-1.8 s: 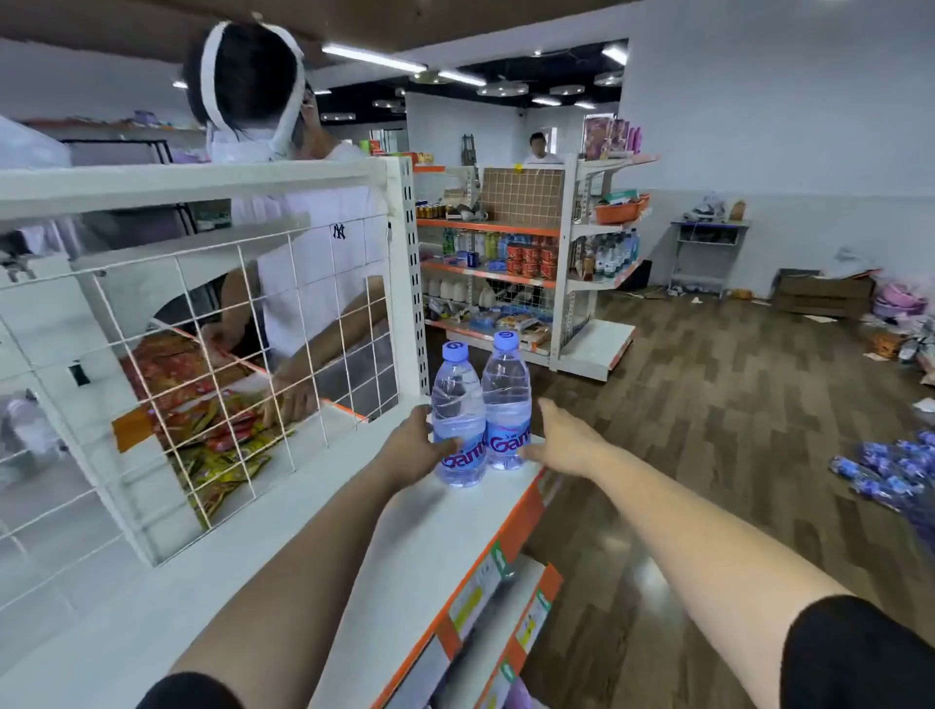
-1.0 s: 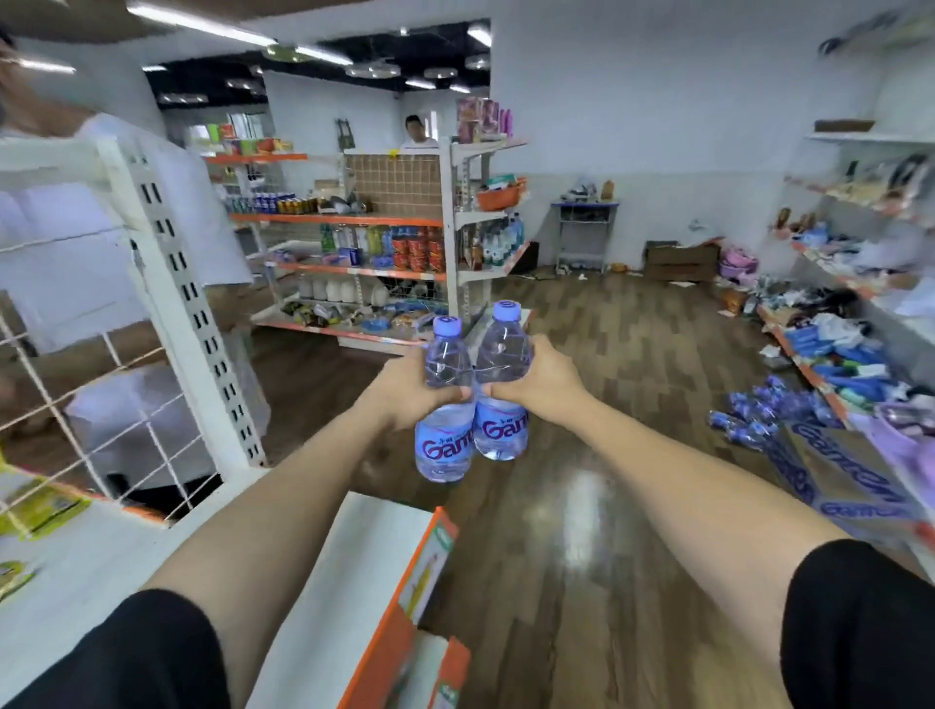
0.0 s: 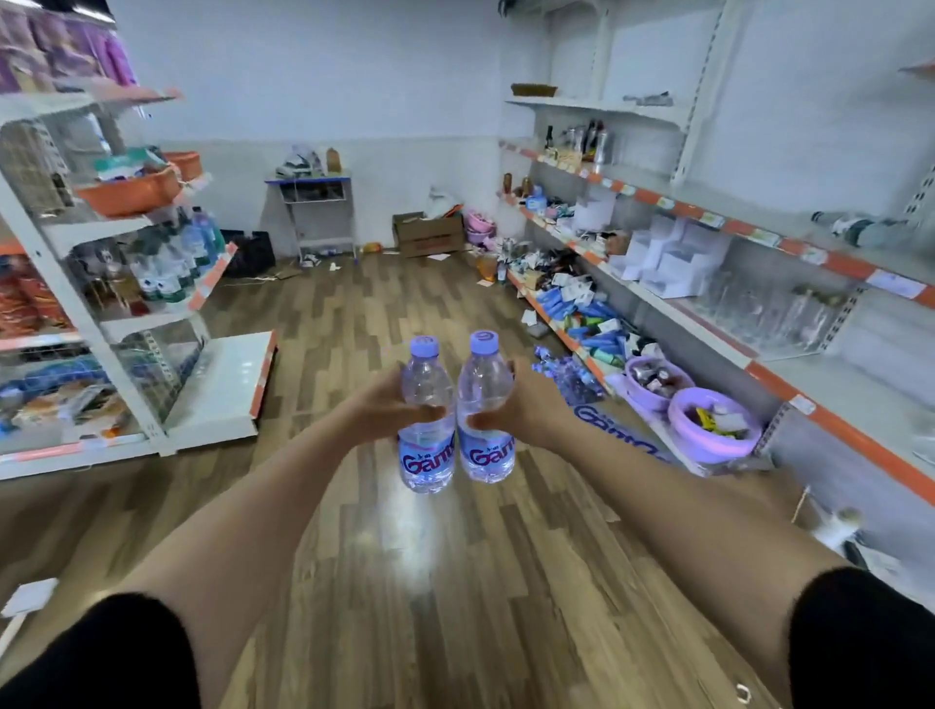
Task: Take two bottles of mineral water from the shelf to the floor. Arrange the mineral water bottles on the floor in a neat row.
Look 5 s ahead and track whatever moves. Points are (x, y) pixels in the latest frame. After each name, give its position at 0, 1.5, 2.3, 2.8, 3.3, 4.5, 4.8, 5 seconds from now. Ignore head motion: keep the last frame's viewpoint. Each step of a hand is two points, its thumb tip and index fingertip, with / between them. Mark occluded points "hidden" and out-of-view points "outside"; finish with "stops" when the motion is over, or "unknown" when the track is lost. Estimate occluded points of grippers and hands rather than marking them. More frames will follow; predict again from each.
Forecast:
Ganten water bottle: (425, 417) (532, 293) (561, 366) (557, 428) (560, 435) stops
Ganten water bottle: (485, 409) (556, 291) (582, 374) (567, 433) (566, 443) hidden hidden hidden
left hand: (443, 410)/(437, 400) (536, 285)/(537, 279) (563, 362)/(568, 359) (554, 426)/(565, 423) (555, 435)/(566, 425) (581, 382)/(593, 375) (586, 384)/(596, 376) (588, 391)/(597, 385)
right hand: (466, 411)/(491, 379) (547, 288)/(569, 290) (576, 371)/(596, 377) (559, 430)/(582, 438) (557, 441)/(577, 446) (583, 388)/(598, 390) (591, 395)/(607, 396) (593, 401)/(609, 403)

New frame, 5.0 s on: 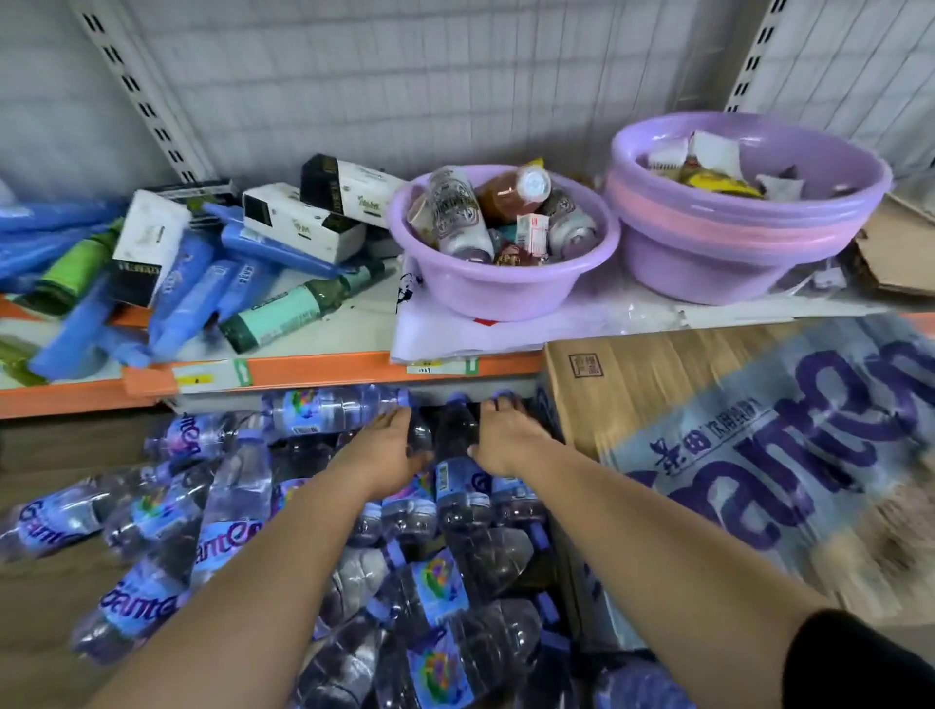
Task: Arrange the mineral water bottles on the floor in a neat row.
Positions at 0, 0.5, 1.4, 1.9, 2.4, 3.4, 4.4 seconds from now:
Ganten water bottle: (460, 471) (460, 471) (454, 471) (445, 466) (436, 424) stops
Ganten water bottle: (514, 490) (514, 490) (507, 474) (500, 473) (490, 429) (494, 407) (494, 407)
left hand: (433, 446)/(407, 397) (473, 441)/(457, 403) (464, 426)/(451, 413) (469, 413)/(441, 398) (453, 398)/(450, 367) (409, 447)/(392, 408) (438, 448)/(388, 420)
right hand: (470, 447)/(488, 398) (486, 437)/(496, 386) (462, 426)/(498, 390) (476, 409)/(504, 378) (486, 390)/(500, 377) (484, 443)/(493, 403) (504, 614)/(505, 574)

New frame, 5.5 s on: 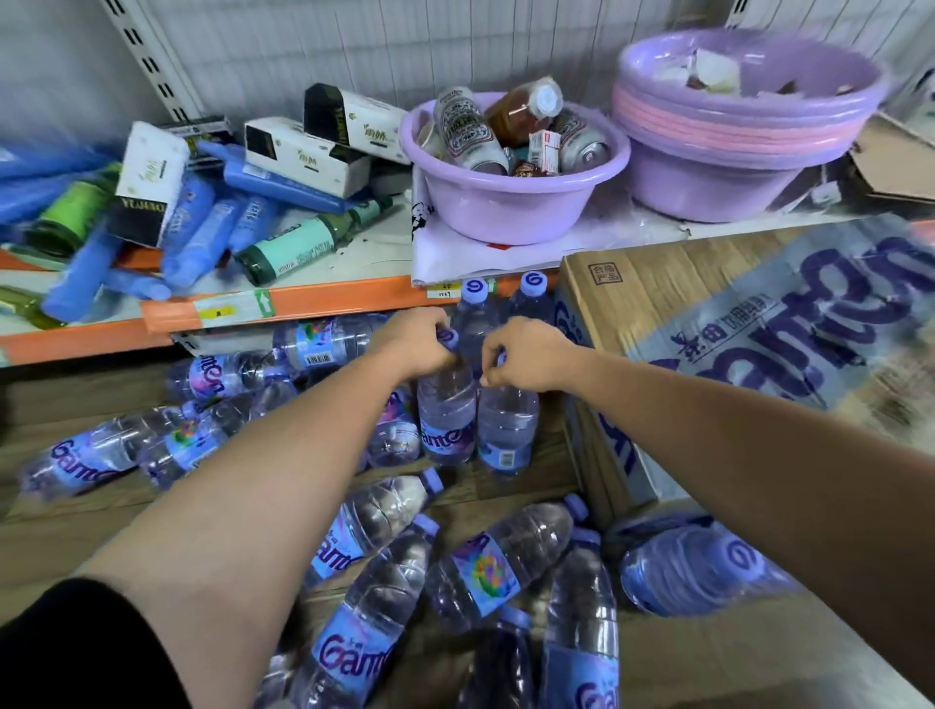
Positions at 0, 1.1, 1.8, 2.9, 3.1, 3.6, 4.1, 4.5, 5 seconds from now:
Ganten water bottle: (447, 402) (487, 382) (476, 363) stops
Ganten water bottle: (507, 414) (541, 380) (542, 345) stops
Ganten water bottle: (365, 523) (365, 523) (365, 523) (426, 455) (481, 424) (487, 435) (494, 440) stops
Ganten water bottle: (501, 563) (501, 563) (492, 562) (514, 446) (548, 424) (551, 433) (555, 436) (556, 435) (551, 391)
left hand: (458, 355)/(447, 347) (512, 369)/(475, 320) (441, 493)/(432, 471) (422, 426)/(428, 413) (476, 409)/(488, 392) (490, 406)/(503, 391) (503, 415)/(506, 389) (509, 415)/(501, 388) (523, 421)/(505, 382)
right hand: (480, 380)/(485, 375) (529, 330)/(539, 290) (557, 525)/(560, 524) (499, 400)/(503, 400) (535, 371)/(527, 371) (536, 378)/(564, 396) (531, 379)/(567, 398) (543, 389)/(567, 400) (528, 358)/(543, 354)

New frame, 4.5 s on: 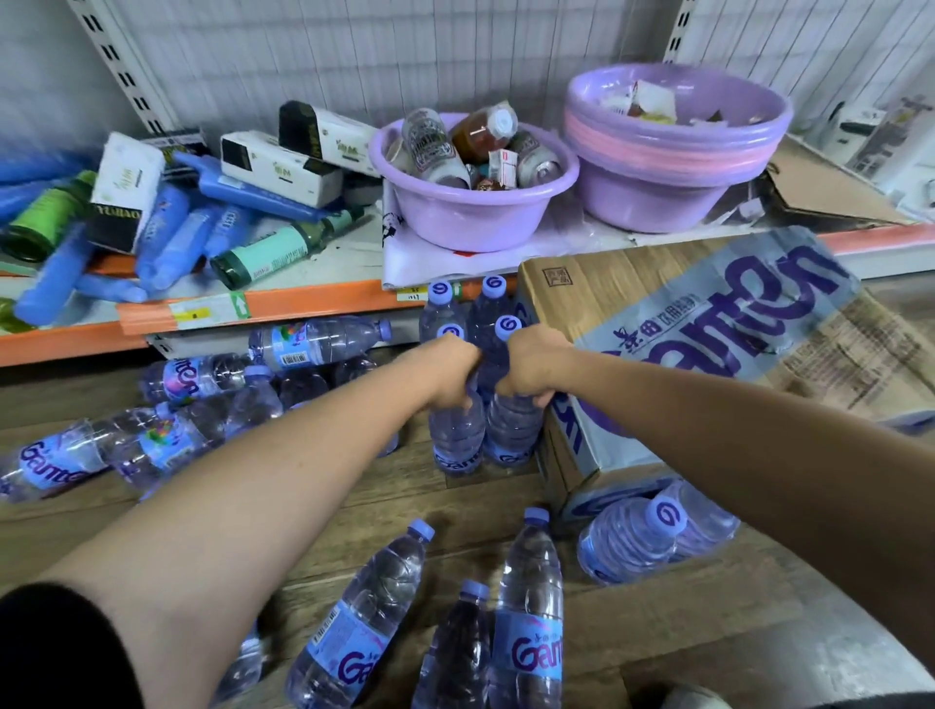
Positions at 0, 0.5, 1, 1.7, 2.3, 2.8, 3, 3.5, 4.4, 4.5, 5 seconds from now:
Ganten water bottle: (513, 420) (492, 411) stops
Ganten water bottle: (314, 342) (314, 342) (314, 342) (299, 334) (286, 329) (286, 304) (293, 292) (323, 344) (381, 375) (381, 374) (392, 370)
Ganten water bottle: (366, 416) (366, 416) (366, 416) (370, 426) (372, 427) (364, 417) (376, 371) (390, 341) (386, 313) stops
left hand: (471, 403)/(464, 379) (483, 408)/(469, 374) (328, 359)/(318, 334) (378, 377)/(373, 344) (323, 356)/(318, 328) (307, 256)/(283, 239) (312, 236)/(286, 222) (345, 306)/(329, 296) (386, 357)/(403, 332) (388, 360)/(392, 327) (399, 358)/(389, 337)
right hand: (502, 380)/(523, 388) (488, 351)/(501, 348) (363, 357)/(375, 332) (349, 397)/(384, 370) (326, 394)/(364, 377) (326, 358)/(344, 342) (365, 329)/(372, 323) (386, 306)/(374, 299) (385, 302)/(368, 291) (384, 307)/(371, 291) (377, 310)/(367, 293)

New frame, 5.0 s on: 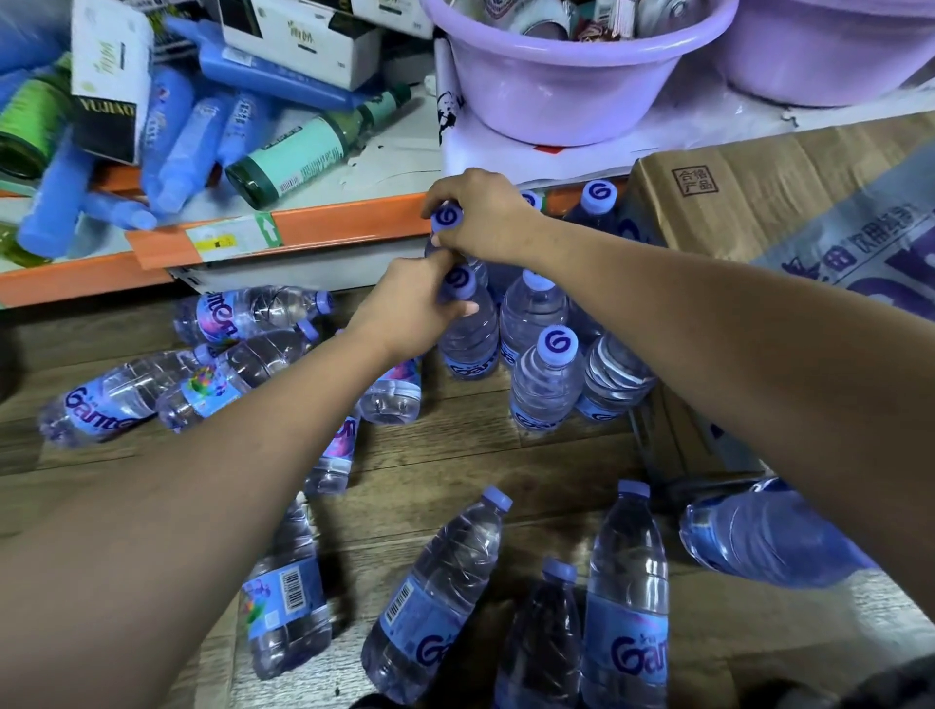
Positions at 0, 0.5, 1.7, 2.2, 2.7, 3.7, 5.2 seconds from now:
Ganten water bottle: (336, 446) (336, 446) (336, 431) (311, 472) (302, 508) (345, 478) (287, 425)
Ganten water bottle: (434, 596) (434, 596) (431, 592) (425, 573) (468, 480) (467, 402) (466, 386)
Ganten water bottle: (392, 383) (392, 383) (392, 383) (392, 383) (392, 383) (392, 383) (371, 338)
left hand: (470, 300)/(455, 271) (400, 312)/(378, 268) (389, 394)/(349, 356) (360, 360)/(312, 385) (331, 426)/(314, 395) (350, 403)/(342, 381) (295, 377)/(299, 360)
right hand: (439, 235)/(424, 211) (447, 250)/(444, 213) (451, 499)/(461, 508) (432, 494)/(424, 490) (442, 433)/(446, 411) (472, 361)/(460, 333) (322, 338)/(379, 300)

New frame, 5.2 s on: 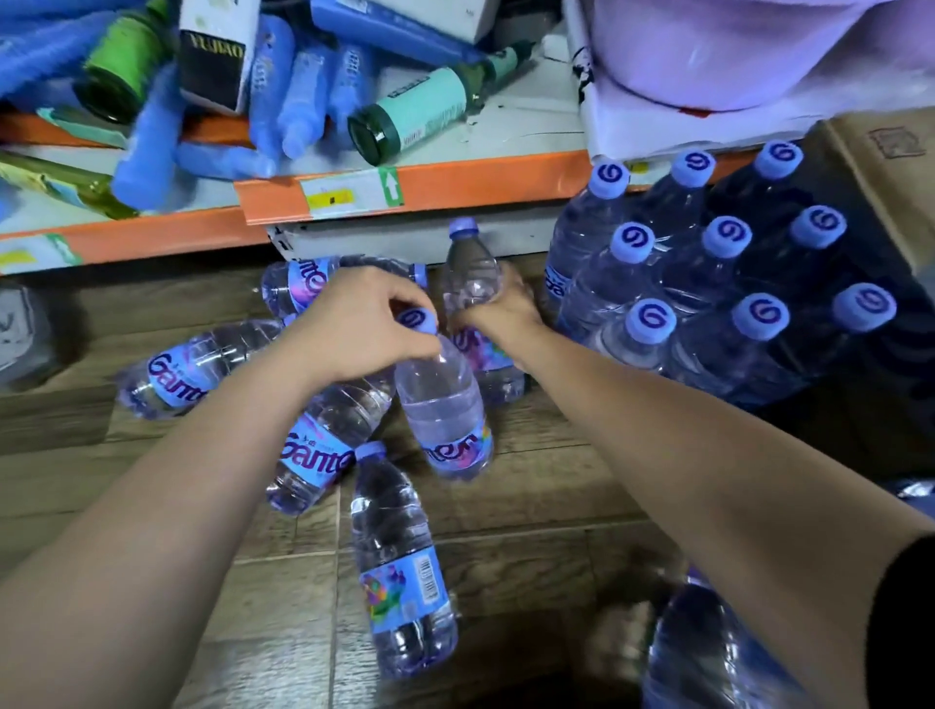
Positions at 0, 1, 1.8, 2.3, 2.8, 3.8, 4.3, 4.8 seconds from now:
Ganten water bottle: (440, 398) (475, 327) (569, 328) (615, 316) (613, 345) stops
Ganten water bottle: (481, 314) (530, 284) (529, 239) (537, 219) stops
Ganten water bottle: (400, 563) (400, 563) (400, 563) (400, 563) (400, 563) (412, 550) (454, 544) (599, 478)
Ganten water bottle: (686, 688) (686, 688) (686, 688) (686, 688) (686, 688) outside (655, 662) (747, 541)
left hand: (440, 346)/(443, 327) (462, 277)/(446, 255) (535, 275)/(491, 246) (562, 258)/(518, 223) (490, 349)/(437, 329) (446, 468)/(414, 434) (505, 443)/(471, 428) (630, 437)/(596, 398)
right hand: (436, 310)/(486, 274) (530, 227)/(500, 227) (541, 214)/(524, 176) (615, 219)/(575, 199) (666, 264)/(636, 243) (658, 598)/(687, 599) (618, 538)/(611, 536) (724, 450)/(708, 438)

